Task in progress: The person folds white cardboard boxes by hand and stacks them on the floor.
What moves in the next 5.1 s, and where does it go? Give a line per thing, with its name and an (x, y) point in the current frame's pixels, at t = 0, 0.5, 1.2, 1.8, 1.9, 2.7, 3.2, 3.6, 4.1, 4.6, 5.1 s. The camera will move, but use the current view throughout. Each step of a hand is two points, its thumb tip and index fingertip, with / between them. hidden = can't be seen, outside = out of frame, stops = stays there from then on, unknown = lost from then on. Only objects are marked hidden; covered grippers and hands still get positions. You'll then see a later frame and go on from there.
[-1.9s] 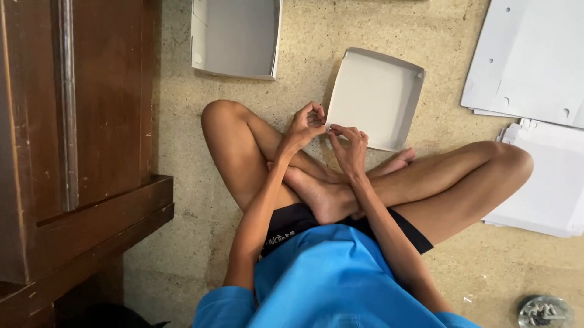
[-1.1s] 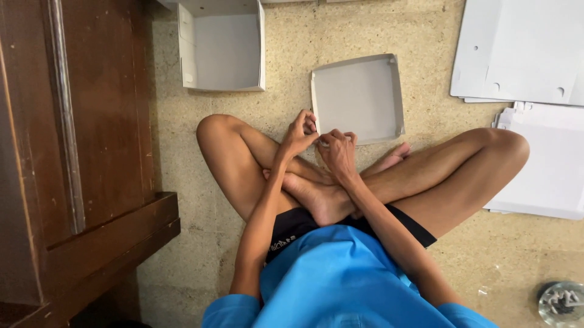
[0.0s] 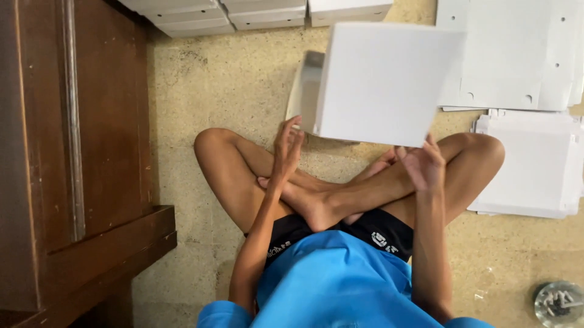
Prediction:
white cardboard box lid: (385, 84) (350, 92) (350, 92) (310, 97) (308, 93) (375, 75) (344, 84) (336, 90) (336, 92) (343, 83) (352, 85)
white cardboard box base: (312, 96) (297, 112) (297, 112) (297, 112) (297, 112) (320, 115) (328, 131) stops
left hand: (303, 131)/(301, 115) (301, 137)/(300, 129) (328, 152)/(323, 138) (355, 138)/(347, 134) (353, 140)/(345, 135) (295, 114)/(290, 111) (299, 130)/(293, 114) (299, 127)/(295, 120) (300, 127)/(296, 122) (309, 122)/(306, 118) (319, 122)/(317, 119)
right hand: (421, 143)/(423, 122) (391, 139)/(392, 125) (415, 109)/(415, 101) (372, 132)/(357, 128) (369, 133)/(358, 126) (409, 141)/(404, 123) (390, 137)/(384, 121) (391, 135)/(386, 120) (384, 136)/(389, 117) (395, 122)/(408, 113) (404, 126)/(418, 115)

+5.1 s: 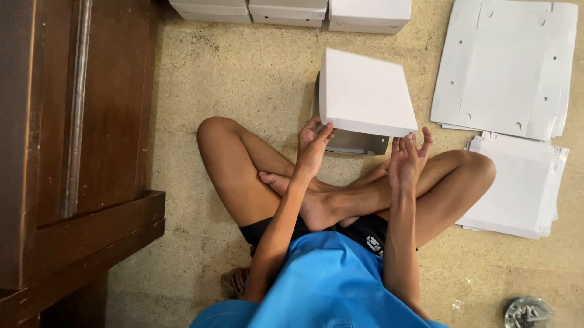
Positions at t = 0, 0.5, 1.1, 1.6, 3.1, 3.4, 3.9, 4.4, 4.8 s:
white cardboard box lid: (367, 92) (365, 97) (362, 93) (356, 104) (353, 114) (352, 113) (350, 112) (340, 112) (340, 114)
white cardboard box base: (351, 131) (351, 131) (351, 131) (351, 131) (351, 131) (351, 131) (352, 131) (341, 120) (341, 113)
left hand: (331, 124)/(329, 121) (329, 123)/(318, 116) (328, 122)/(318, 108) (321, 137)/(313, 120) (316, 139)/(307, 133) (315, 141)/(304, 134) (313, 143)/(305, 130) (315, 125)/(301, 108) (311, 117)/(303, 92)
right hand: (409, 137)/(424, 129) (403, 137)/(413, 133) (397, 138)/(407, 126) (392, 145)/(400, 133) (385, 150)/(386, 149) (383, 150)/(387, 146) (384, 149)/(388, 138) (378, 117)/(393, 108) (375, 113)/(393, 101)

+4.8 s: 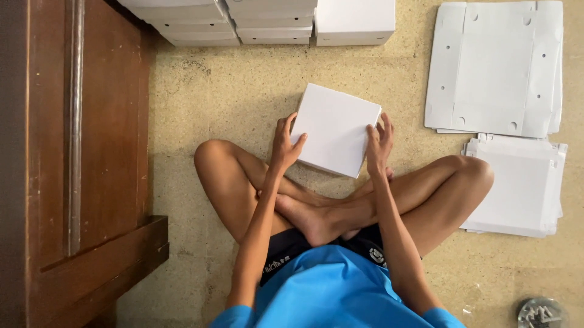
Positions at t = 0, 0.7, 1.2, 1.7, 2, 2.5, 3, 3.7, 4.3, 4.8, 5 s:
white cardboard box lid: (334, 129) (335, 131) (336, 129) (335, 128) (336, 126) (335, 129) (334, 128) (340, 125) outside outside outside
white cardboard box base: (332, 138) (334, 140) (334, 137) (334, 135) (335, 135) (333, 140) (332, 140) (338, 139) (403, 0) outside outside
left hand: (305, 135)/(295, 111) (305, 136)/(296, 113) (314, 128)/(299, 106) (311, 125)/(293, 102) (313, 129)/(286, 104) (306, 130)/(281, 107) (306, 136)/(294, 116) (304, 129)/(299, 112) (338, 0)/outside outside outside
right hand: (369, 126)/(386, 113) (381, 115)/(377, 109) (387, 103)/(376, 103) (374, 106)/(382, 97) (370, 131)/(381, 117) (366, 138)/(380, 120) (353, 150)/(375, 128) (363, 146)/(382, 127) (437, 1)/outside outside outside

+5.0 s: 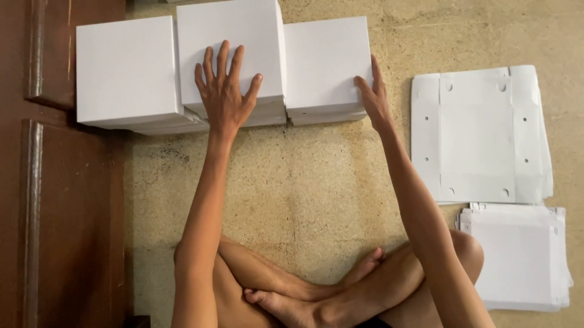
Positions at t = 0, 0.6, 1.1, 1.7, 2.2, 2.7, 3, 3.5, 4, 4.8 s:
white cardboard box lid: (327, 64) (350, 66) stops
white cardboard box base: (327, 102) (348, 110) stops
flat die-cut cardboard box blank: (476, 135) (476, 135) (476, 135) (476, 135) (480, 133) (526, 119) (516, 114) (505, 127) (514, 123) (482, 133)
left hand: (260, 74)/(241, 46) (324, 187)/(319, 168) (330, 182)/(321, 164) (447, 166)/(417, 144) (448, 146)/(441, 143) (518, 118)/(511, 106) (516, 113)/(510, 102) (475, 114)/(457, 111) (464, 108)/(454, 110) (425, 153)/(430, 154)
right hand: (357, 75)/(373, 54) (355, 178)/(365, 155) (363, 171)/(364, 157) (478, 177)/(504, 170) (469, 165)/(492, 161) (540, 192)/(550, 169) (530, 193)/(558, 168) (555, 185)/(560, 158) (556, 167)/(553, 151) (437, 180)/(452, 153)

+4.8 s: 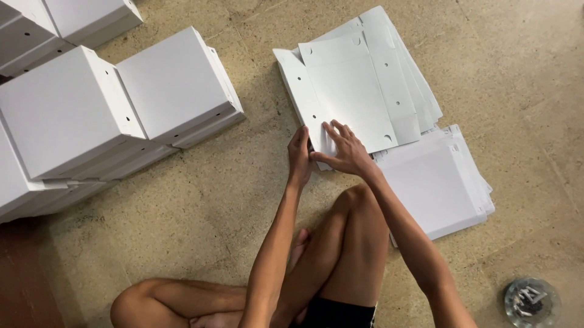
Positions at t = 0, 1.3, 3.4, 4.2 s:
flat die-cut cardboard box blank: (349, 93) (414, 38) hidden (166, 283)
left hand: (305, 131)/(313, 129) (323, 150)/(311, 134) (258, 222)/(258, 205) (234, 270)/(211, 253)
right hand: (308, 157)/(324, 123) outside unknown

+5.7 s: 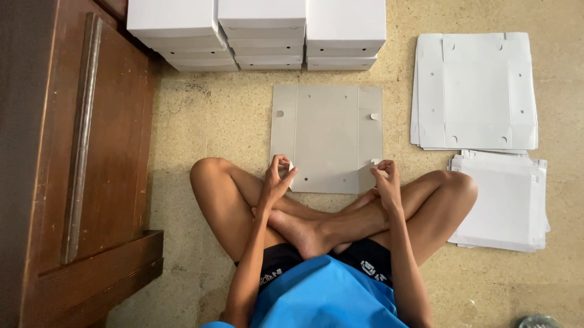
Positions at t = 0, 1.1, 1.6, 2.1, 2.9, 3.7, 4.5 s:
left hand: (296, 172)/(288, 163) (308, 175)/(290, 162) (305, 165)/(296, 159) (301, 160)/(296, 171) (298, 167)/(293, 164) (294, 165)/(275, 153) (296, 166)/(272, 151)
right hand: (374, 169)/(379, 164) (367, 165)/(375, 167) (367, 172)/(369, 162) (362, 163)/(364, 166) (368, 163)/(367, 159) (363, 164)/(363, 161) (362, 164)/(362, 161)

